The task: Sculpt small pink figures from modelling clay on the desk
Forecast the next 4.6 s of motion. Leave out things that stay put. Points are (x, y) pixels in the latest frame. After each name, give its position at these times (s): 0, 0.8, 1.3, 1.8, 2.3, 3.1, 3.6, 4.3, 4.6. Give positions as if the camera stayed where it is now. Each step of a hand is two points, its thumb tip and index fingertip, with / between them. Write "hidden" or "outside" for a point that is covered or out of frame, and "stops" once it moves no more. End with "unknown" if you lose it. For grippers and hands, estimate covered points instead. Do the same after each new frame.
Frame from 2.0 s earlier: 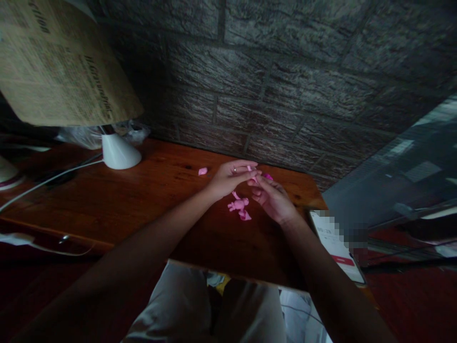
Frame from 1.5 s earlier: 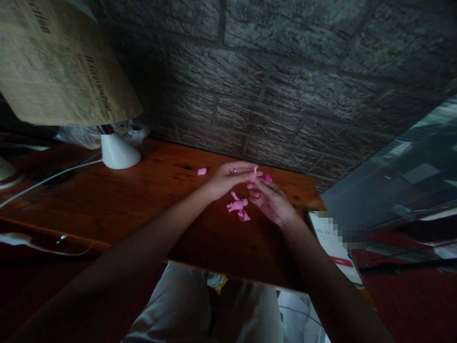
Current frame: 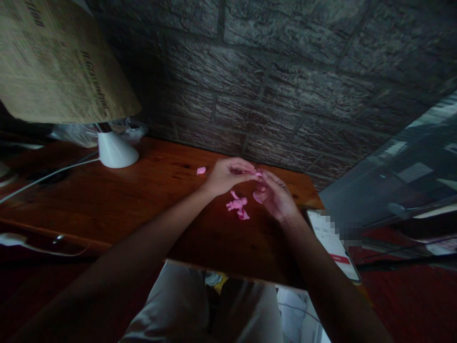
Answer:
left hand: (257, 178)/(253, 172) (260, 184)/(256, 178) (259, 186)/(256, 182) (260, 182)/(257, 177) (260, 183)/(257, 179) (260, 182)/(258, 176) (256, 182)/(256, 176) (255, 173)/(254, 165) (253, 168)/(254, 168)
right hand: (262, 174)/(260, 172) (261, 179)/(256, 179) (257, 180)/(254, 180) (261, 178)/(259, 177) (261, 176)/(253, 183) (259, 171)/(247, 185) (258, 179)/(257, 175) (260, 175)/(258, 171) (260, 174)/(259, 170)

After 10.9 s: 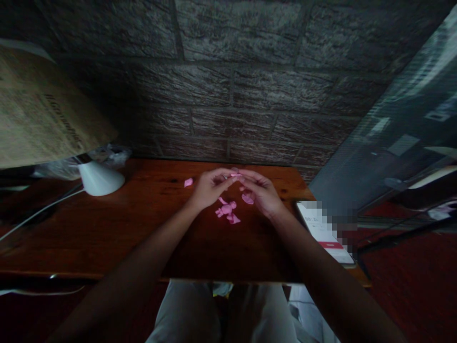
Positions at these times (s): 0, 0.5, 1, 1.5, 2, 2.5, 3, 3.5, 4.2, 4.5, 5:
small pink clay strip: (236, 175) (238, 176) (241, 173) (245, 173) (257, 164) (238, 174) (240, 179) stops
pink clay figure: (227, 210) (227, 210) (227, 210) (230, 209) (230, 167) (230, 171) (234, 174) (235, 173) (235, 174) (236, 176) (232, 172)
left hand: (237, 179)/(237, 175) (235, 179)/(235, 173) (228, 218)/(233, 190) (228, 215)/(237, 205) (227, 175)/(230, 167) (229, 177)/(231, 170) (231, 181)/(233, 170) (232, 180)/(234, 171) (235, 181)/(236, 172) (235, 183)/(236, 175) (231, 179)/(231, 170)
right hand: (239, 179)/(239, 171) (241, 178)/(241, 170) (245, 175)/(246, 171) (246, 175)/(245, 170) (255, 170)/(256, 164) (237, 182)/(238, 178) (238, 181)/(238, 181) (239, 179)/(239, 180) (239, 180)/(239, 180) (239, 180)/(239, 181) (242, 175)/(240, 175)

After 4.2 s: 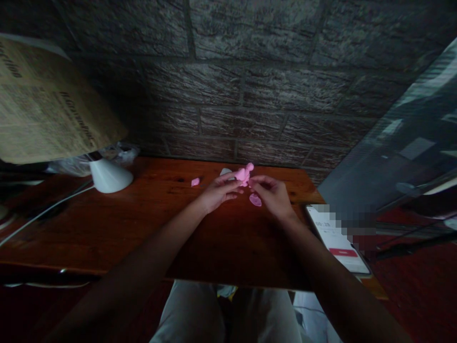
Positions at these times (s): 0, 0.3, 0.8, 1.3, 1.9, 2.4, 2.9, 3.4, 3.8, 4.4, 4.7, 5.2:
pink clay figure: (243, 175) (245, 177) (240, 173) (237, 168) (239, 169) (241, 170) (242, 171) (242, 172) (242, 171) (221, 158) (220, 160) (247, 181)
left hand: (244, 182)/(245, 173) (244, 185)/(245, 176) (240, 180)/(240, 171) (237, 175)/(236, 173) (240, 176)/(240, 175) (241, 176)/(240, 175) (242, 178)/(241, 176) (243, 179)/(242, 177) (241, 180)/(240, 176) (222, 167)/(216, 161) (224, 169)/(214, 161) (247, 191)/(239, 170)
right hand: (249, 181)/(248, 182) (249, 182)/(248, 182) (252, 176)/(249, 177) (247, 183)/(245, 179) (246, 184)/(244, 185) (247, 188)/(245, 178) (248, 189)/(245, 182) (248, 188)/(246, 183) (248, 189)/(246, 183) (248, 187)/(248, 179) (246, 189)/(245, 185) (257, 174)/(254, 173)

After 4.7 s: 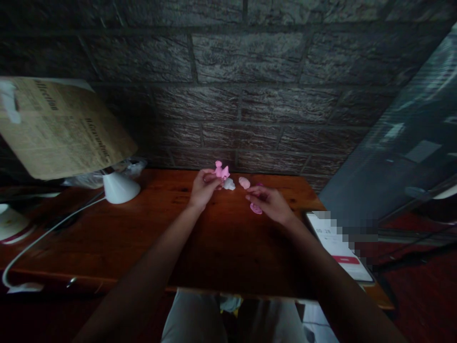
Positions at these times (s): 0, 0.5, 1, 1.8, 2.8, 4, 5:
pink clay figure: (221, 171) (247, 190) (249, 197) (242, 201) (242, 184) stops
left hand: (225, 179)/(215, 172) (247, 200)/(239, 180) (243, 204)/(241, 184) (237, 199)/(238, 193) (237, 186)/(237, 185) stops
right hand: (247, 198)/(245, 195) (256, 184)/(253, 183) (250, 195)/(249, 185) (248, 193)/(247, 188) (241, 196)/(239, 192) (246, 193)/(244, 190) (246, 193)/(242, 191)

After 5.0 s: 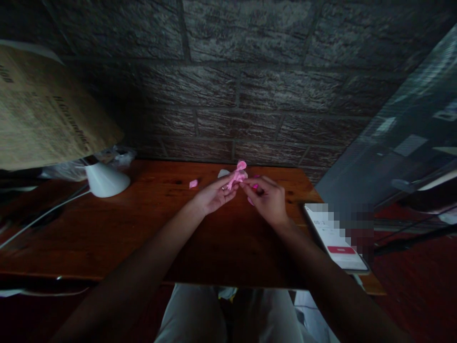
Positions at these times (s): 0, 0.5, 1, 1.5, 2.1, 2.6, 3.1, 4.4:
pink clay figure: (239, 175) (238, 177) (238, 175) (231, 188) (231, 194) (235, 195) (234, 192) (227, 194)
left hand: (234, 176)/(236, 176) (233, 174)/(234, 174) (235, 175)/(235, 176) (227, 193)/(229, 180) (227, 199)/(231, 185) (232, 197)/(233, 186) (233, 198)/(236, 182) (226, 197)/(229, 189)
right hand: (244, 185)/(240, 183) (251, 179)/(246, 176) (249, 181)/(245, 180) (259, 174)/(254, 175) (257, 176)/(252, 175) (247, 183)/(242, 181) (249, 184)/(243, 182) (244, 199)/(244, 197)

